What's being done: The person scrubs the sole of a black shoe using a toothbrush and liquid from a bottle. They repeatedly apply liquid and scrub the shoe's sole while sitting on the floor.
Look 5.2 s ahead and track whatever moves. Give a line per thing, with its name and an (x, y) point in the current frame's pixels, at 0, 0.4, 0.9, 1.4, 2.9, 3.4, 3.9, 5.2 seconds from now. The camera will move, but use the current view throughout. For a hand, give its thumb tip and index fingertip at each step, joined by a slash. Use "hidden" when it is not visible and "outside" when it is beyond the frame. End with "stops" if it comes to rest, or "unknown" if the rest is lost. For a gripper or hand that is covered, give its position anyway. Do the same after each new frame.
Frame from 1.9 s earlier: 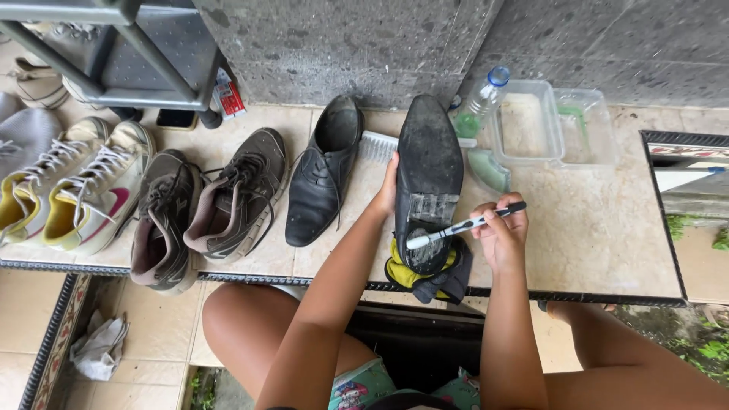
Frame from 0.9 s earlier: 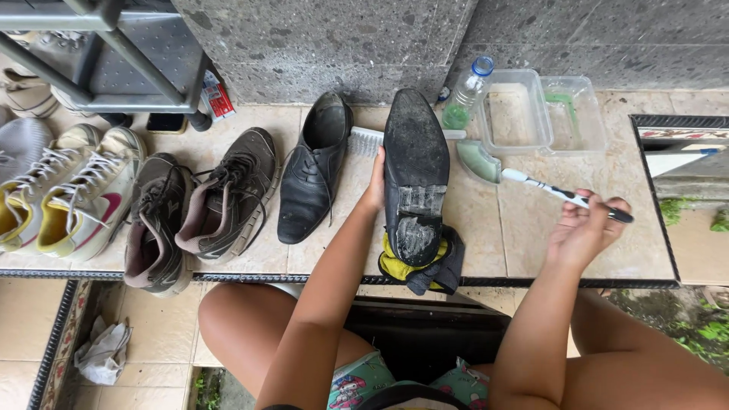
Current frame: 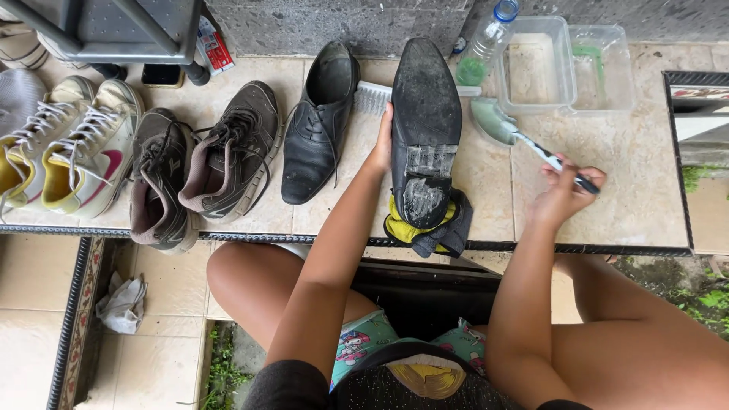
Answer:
black and white toothbrush: (548, 157) (504, 177) (485, 185) (471, 182) (465, 185) (461, 187) (462, 190) (468, 191)
black leather dress shoe: (426, 131) (424, 130) (424, 130) (424, 130) (426, 132) (427, 135) (429, 139) (433, 144)
right hand: (570, 159)/(582, 169) (535, 162)/(549, 155) (515, 163)/(524, 157) (505, 164)/(513, 156) (492, 170)/(502, 162) (491, 175)/(500, 164) (490, 179)/(500, 171) (497, 178)/(506, 170)

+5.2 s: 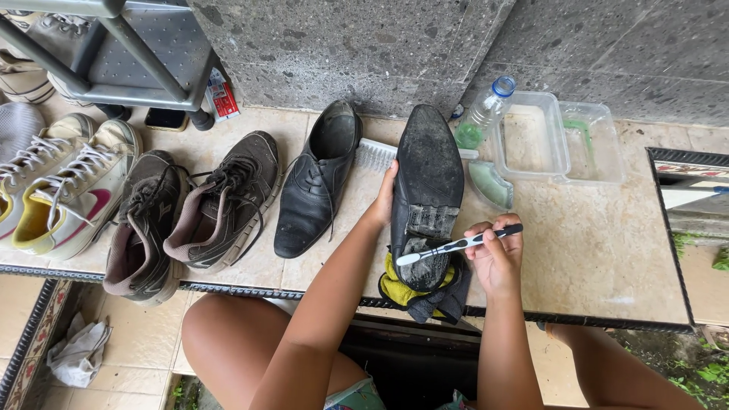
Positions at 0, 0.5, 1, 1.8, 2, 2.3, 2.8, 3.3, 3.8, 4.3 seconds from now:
black and white toothbrush: (460, 244) (463, 251) (462, 243) (493, 227) (532, 212) (529, 213) (518, 228) (484, 250) stops
right hand: (488, 233)/(497, 226) (493, 234)/(501, 227) (491, 225)/(500, 218) (523, 223)/(529, 220) (559, 226)/(563, 231) (549, 221)/(559, 232) (550, 230)/(565, 228) (514, 230)/(521, 222) stops

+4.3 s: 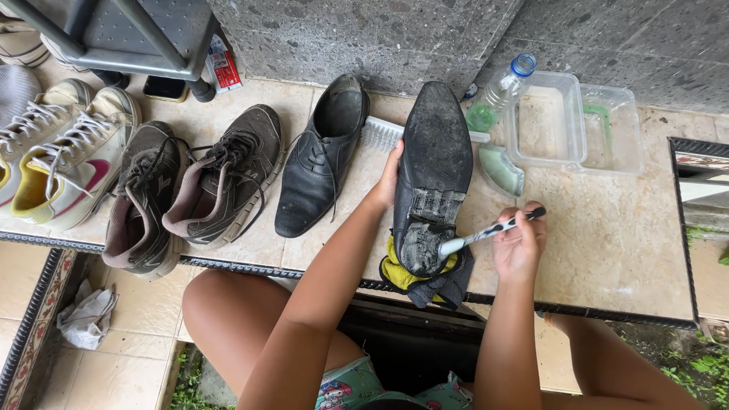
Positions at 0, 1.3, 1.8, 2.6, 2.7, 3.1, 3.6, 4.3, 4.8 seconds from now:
black and white toothbrush: (493, 230) (488, 221) (484, 219) (488, 223) (501, 225) (483, 221) (488, 211) (472, 219) (472, 223)
right hand: (521, 213)/(530, 208) (517, 210)/(528, 209) (513, 209)/(524, 209) (517, 211)/(528, 210) (526, 213)/(537, 214) (511, 208)/(524, 207) (514, 207)/(528, 206) (505, 208)/(519, 207) (504, 211)/(517, 209)

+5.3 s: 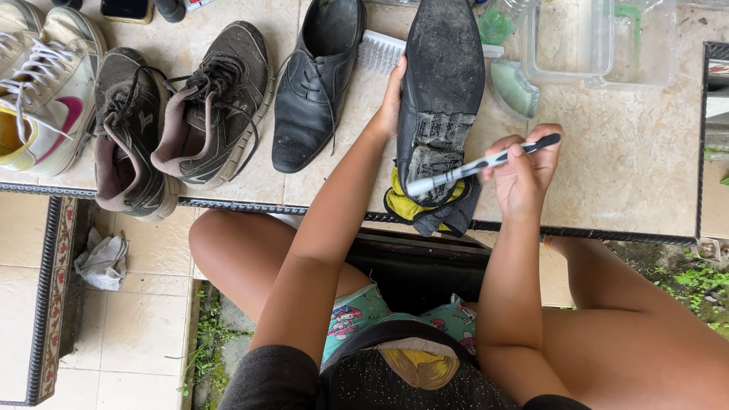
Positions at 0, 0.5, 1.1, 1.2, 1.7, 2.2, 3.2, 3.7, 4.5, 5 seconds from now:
black and white toothbrush: (484, 164) (488, 169) (488, 171) (490, 161) (492, 169) (501, 157) (510, 154) (515, 161) (613, 97) (610, 67)
right hand: (519, 141)/(538, 136) (515, 149)/(534, 138) (520, 145)/(531, 135) (524, 144)/(533, 135) (528, 139)/(535, 131) (536, 138)/(543, 131) (546, 134)/(554, 130) (553, 134)/(559, 131) (638, 125)/(643, 131) (621, 65)/(640, 77)

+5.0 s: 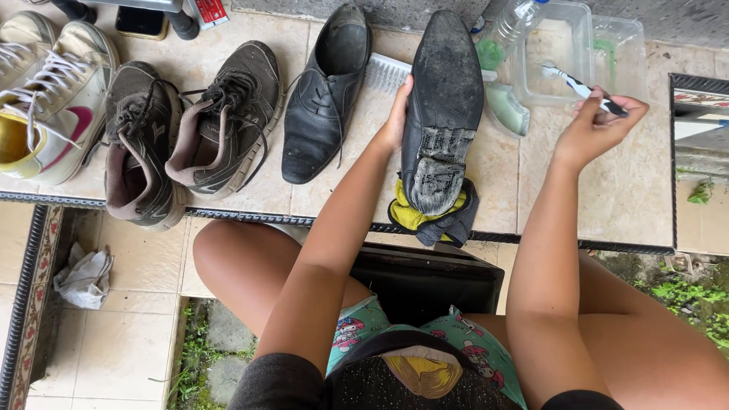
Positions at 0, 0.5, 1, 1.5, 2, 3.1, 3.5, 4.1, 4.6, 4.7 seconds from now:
black and white toothbrush: (584, 91) (575, 111) (586, 119) (493, 162) (486, 169) (489, 174) (488, 174) (484, 171) (490, 160) (485, 161)
right hand: (593, 90)/(610, 100) (606, 132)/(615, 140) (608, 148)/(611, 152) (533, 152)/(534, 143) (514, 160)/(525, 155) (522, 157)/(531, 154) (521, 159)/(530, 154) (516, 157)/(526, 154) (524, 152)/(537, 152) (519, 153)/(531, 152)

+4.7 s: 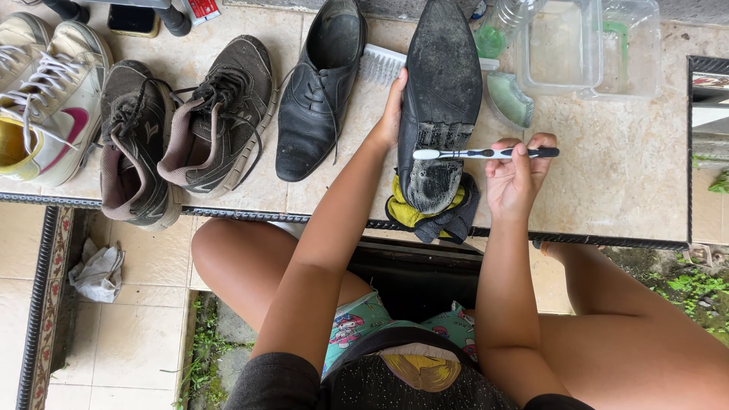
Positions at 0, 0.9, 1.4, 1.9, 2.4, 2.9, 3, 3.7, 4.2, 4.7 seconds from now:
black and white toothbrush: (486, 154) (474, 173) (497, 158) (493, 177) (502, 162) (496, 184) (520, 154) (589, 105) (583, 124) (558, 130)
right hand: (522, 145)/(535, 144) (504, 154)/(517, 148) (528, 148)/(540, 146) (519, 154)/(531, 148) (534, 148)/(542, 147) (526, 158)/(538, 151) (560, 148)/(563, 145) (609, 130)/(612, 138) (613, 143)/(614, 150) (590, 135)/(602, 142)

